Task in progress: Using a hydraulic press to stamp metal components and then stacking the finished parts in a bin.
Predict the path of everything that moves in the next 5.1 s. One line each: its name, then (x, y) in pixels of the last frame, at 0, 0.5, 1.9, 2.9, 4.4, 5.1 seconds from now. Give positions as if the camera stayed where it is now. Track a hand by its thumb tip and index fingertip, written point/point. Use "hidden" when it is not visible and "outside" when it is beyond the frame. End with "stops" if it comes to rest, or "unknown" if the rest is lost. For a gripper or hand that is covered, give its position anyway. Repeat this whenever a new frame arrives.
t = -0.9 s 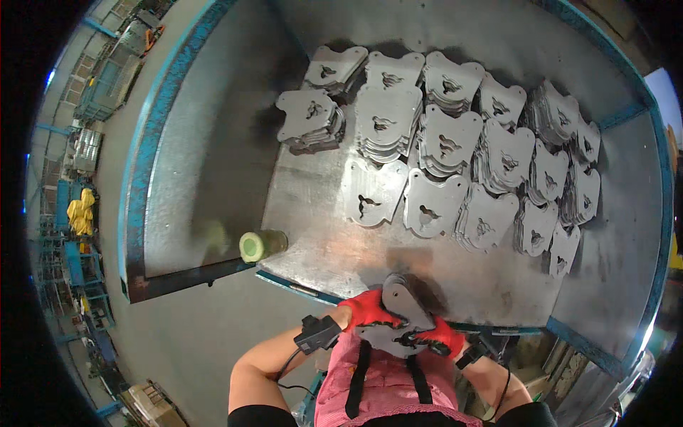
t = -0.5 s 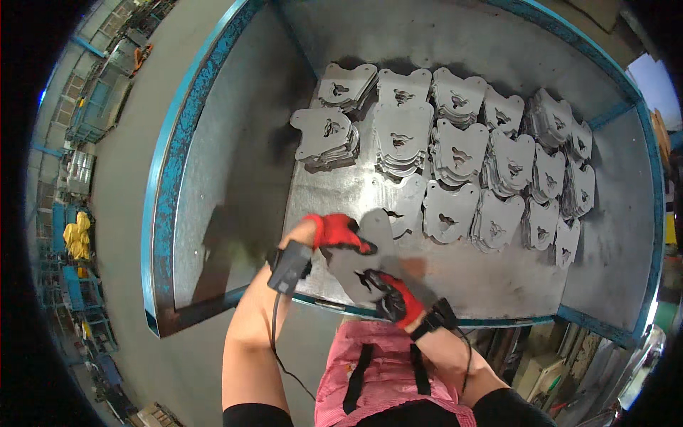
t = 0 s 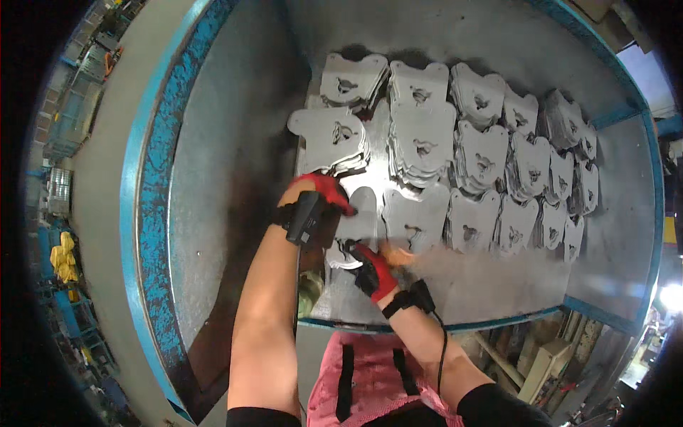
stack of stamped metal plates: (352, 226) (337, 212) stops
left hand: (346, 210)/(335, 207) (343, 287)/(313, 251) (407, 321)/(412, 299) (390, 347)/(382, 322) (403, 332)/(394, 312) (400, 315)/(389, 293)
right hand: (362, 245)/(350, 240) (345, 237)/(333, 237) (445, 320)/(434, 313) (458, 317)/(447, 311) (465, 306)/(454, 301) (456, 301)/(461, 292)

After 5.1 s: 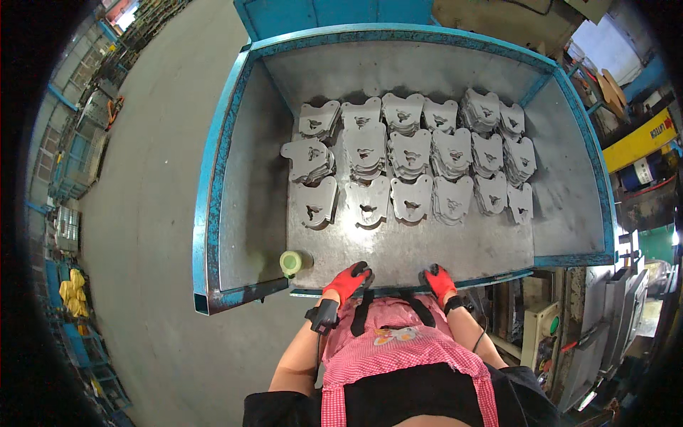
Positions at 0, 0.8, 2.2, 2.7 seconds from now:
left hand: (369, 274)/(363, 263) (352, 277)/(349, 267) (348, 274)/(348, 268) (397, 221)/(385, 216)
right hand: (424, 271)/(430, 267) (424, 282)/(435, 273) (423, 282)/(435, 272) (410, 239)/(418, 216)

